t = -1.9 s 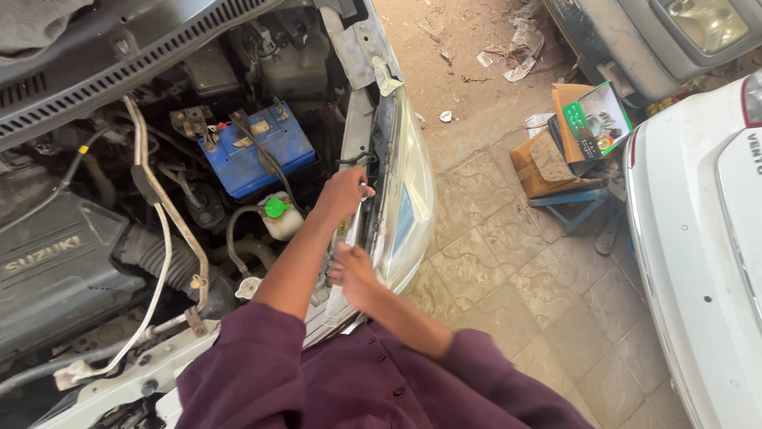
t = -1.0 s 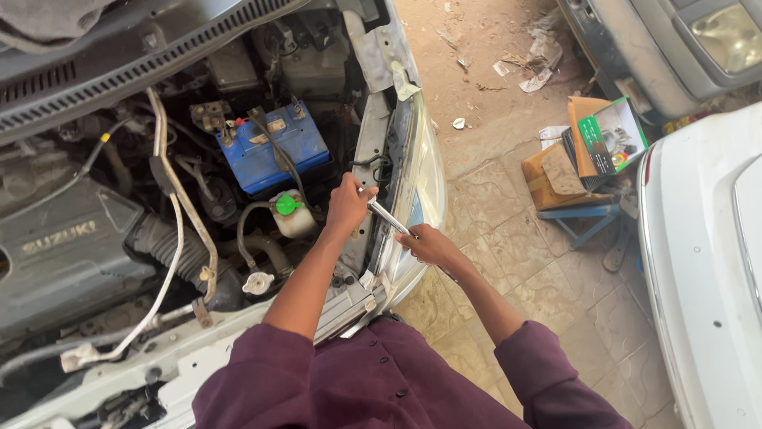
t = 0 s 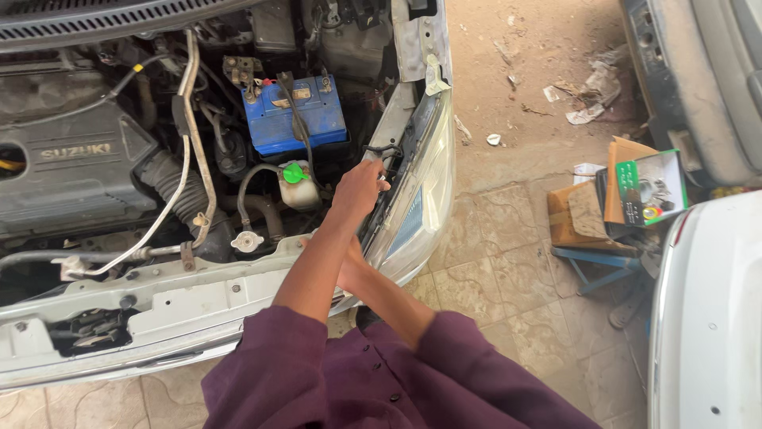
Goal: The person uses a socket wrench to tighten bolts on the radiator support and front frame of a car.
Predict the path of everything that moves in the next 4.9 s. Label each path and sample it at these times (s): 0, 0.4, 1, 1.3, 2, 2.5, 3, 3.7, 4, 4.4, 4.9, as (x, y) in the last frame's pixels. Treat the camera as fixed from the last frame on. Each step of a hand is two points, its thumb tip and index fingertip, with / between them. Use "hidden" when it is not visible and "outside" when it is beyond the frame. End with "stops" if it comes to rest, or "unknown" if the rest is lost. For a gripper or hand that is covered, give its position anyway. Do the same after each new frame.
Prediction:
chrome socket wrench: (364, 245) (360, 253) (396, 244) (386, 241) (351, 241) (358, 242) (345, 235) (333, 216) (339, 234) (370, 237) (377, 238)
left hand: (385, 183)/(379, 172) (384, 202)/(374, 188) (385, 193)/(373, 187) (377, 181)/(371, 190) (377, 181)/(366, 179) (379, 183)/(371, 176) (369, 177)/(364, 178) (370, 178)/(368, 172) (365, 175)/(361, 174) (362, 177)/(361, 184) (365, 179)/(363, 186)
right hand: (320, 235)/(321, 239) (356, 247)/(350, 248) (393, 233)/(388, 249) (384, 234)/(377, 249) (347, 230)/(340, 242) (348, 235)/(351, 245) (335, 228)/(340, 238) (307, 218)/(316, 207) (330, 226)/(329, 234) (365, 232)/(355, 242) (374, 231)/(365, 246)

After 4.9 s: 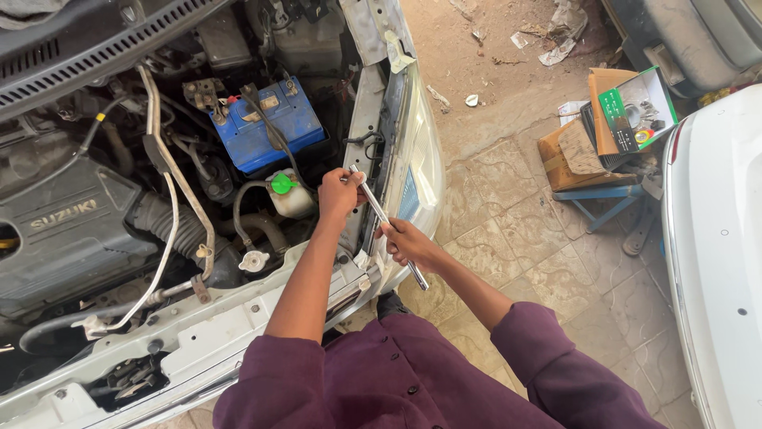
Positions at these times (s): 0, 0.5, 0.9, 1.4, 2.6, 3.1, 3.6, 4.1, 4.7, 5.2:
chrome socket wrench: (388, 228) (384, 229) (392, 222) (379, 222) (372, 232) (357, 231) (339, 230) (384, 233) (372, 234) (393, 218)
left hand: (361, 174)/(361, 181) (357, 175)/(359, 184) (363, 172)/(363, 181) (358, 168)/(356, 179) (360, 175)/(357, 183) (362, 167)/(357, 173) (363, 174)/(359, 174) (368, 176)/(366, 185) (345, 181)/(350, 188) (358, 172)/(358, 169)
right hand: (384, 222)/(379, 238) (383, 224)/(383, 246) (389, 218)/(391, 242) (380, 222)/(380, 242) (368, 228)/(371, 250) (361, 228)/(355, 249) (341, 224)/(329, 242) (385, 230)/(383, 253) (370, 227)/(372, 252) (392, 211)/(395, 238)

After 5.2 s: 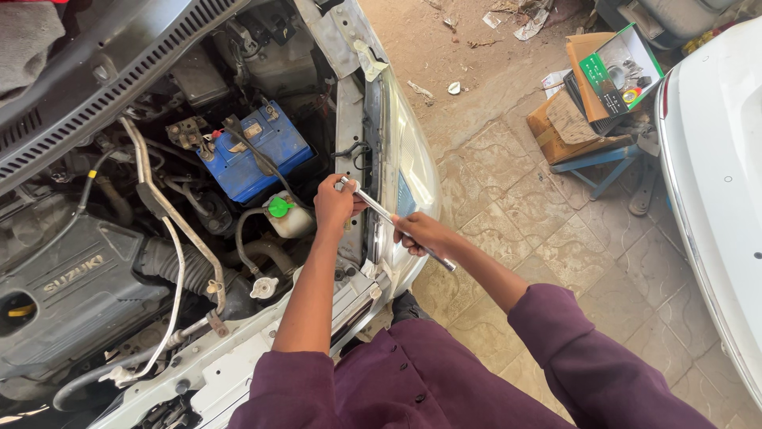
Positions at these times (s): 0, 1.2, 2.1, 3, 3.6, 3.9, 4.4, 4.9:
chrome socket wrench: (395, 222) (367, 246) (376, 238) (347, 242) (391, 237) (386, 241) (372, 244) (348, 244)
right hand: (393, 216)/(400, 242) (371, 240)/(369, 258) (371, 235)/(380, 261) (347, 235)/(337, 259) (388, 230)/(399, 253) (385, 234)/(391, 258) (371, 238)/(377, 265) (352, 235)/(344, 261)

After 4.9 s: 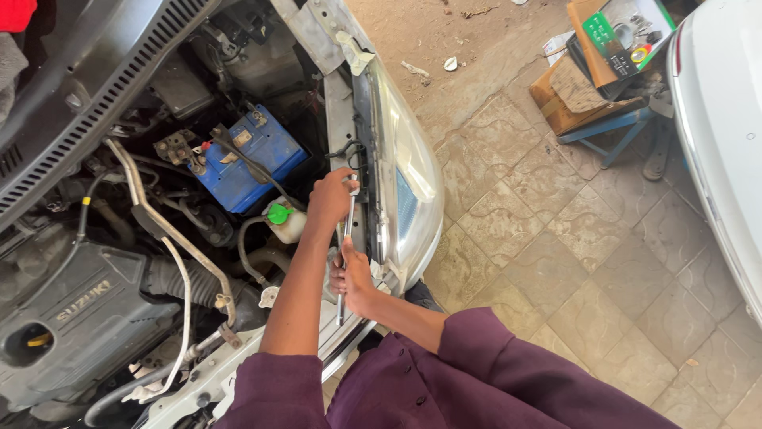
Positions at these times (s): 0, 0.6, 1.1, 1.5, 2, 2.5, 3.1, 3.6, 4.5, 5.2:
chrome socket wrench: (345, 248) (333, 234) (369, 249) (384, 242) (384, 241) (359, 248) (385, 242) (374, 247) (356, 251) (336, 247)
right hand: (348, 238)/(343, 265) (333, 234)/(307, 251) (369, 240)/(372, 267) (380, 233)/(389, 260) (385, 233)/(390, 261) (358, 236)/(352, 264) (384, 231)/(389, 258) (377, 235)/(379, 265) (361, 237)/(354, 267) (348, 242)/(317, 256)

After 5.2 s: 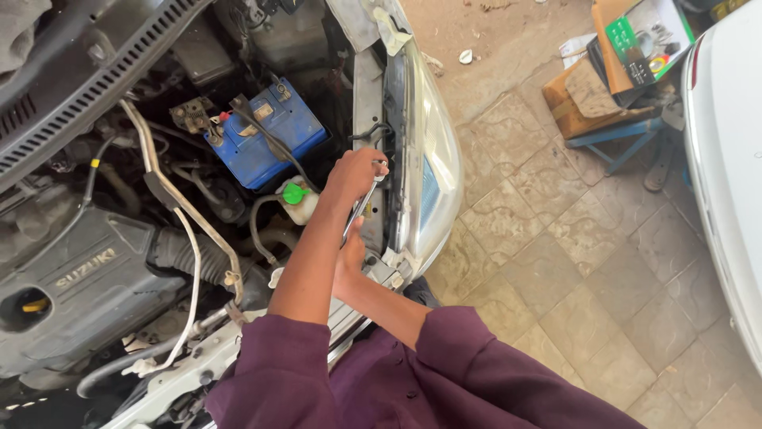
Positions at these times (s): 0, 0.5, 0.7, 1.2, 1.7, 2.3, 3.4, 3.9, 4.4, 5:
chrome socket wrench: (350, 225) (374, 235) (389, 227) (385, 232) (391, 231) (386, 232) (406, 219) (399, 223) (377, 234) (388, 229)
left hand: (381, 168)/(385, 160) (366, 168)/(366, 162) (367, 163)/(369, 160) (373, 166)/(370, 163) (378, 168)/(379, 161) (374, 163)/(372, 157) (370, 165)/(368, 166) stops
right hand: (361, 222)/(329, 233) (377, 222)/(373, 251) (389, 213)/(392, 242) (389, 219)/(388, 248) (395, 217)/(391, 246) (389, 219)/(385, 249) (406, 207)/(411, 234) (392, 221)/(406, 243) (369, 229)/(376, 252) (380, 225)/(390, 248)

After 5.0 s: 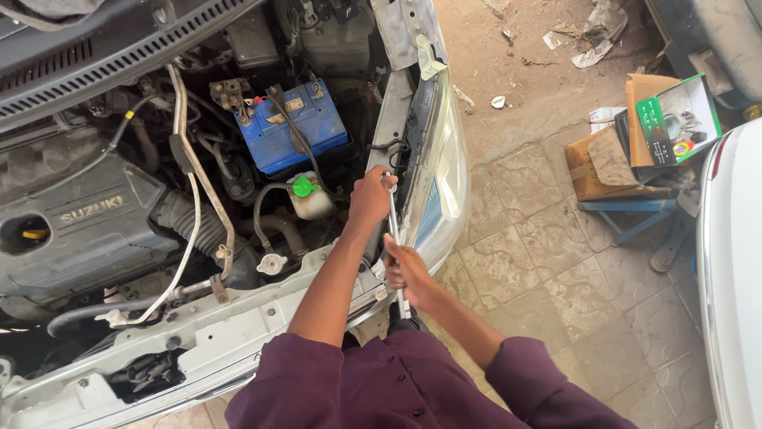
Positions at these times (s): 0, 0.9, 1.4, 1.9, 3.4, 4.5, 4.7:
chrome socket wrench: (396, 243) (363, 229) (390, 245) (392, 247) (358, 241) (394, 193) (357, 241)
right hand: (389, 237)/(393, 262) (356, 225)/(337, 233) (386, 239)/(391, 265) (388, 239)/(392, 268) (357, 231)/(348, 255) (330, 223)/(326, 237) (342, 235)/(344, 250)

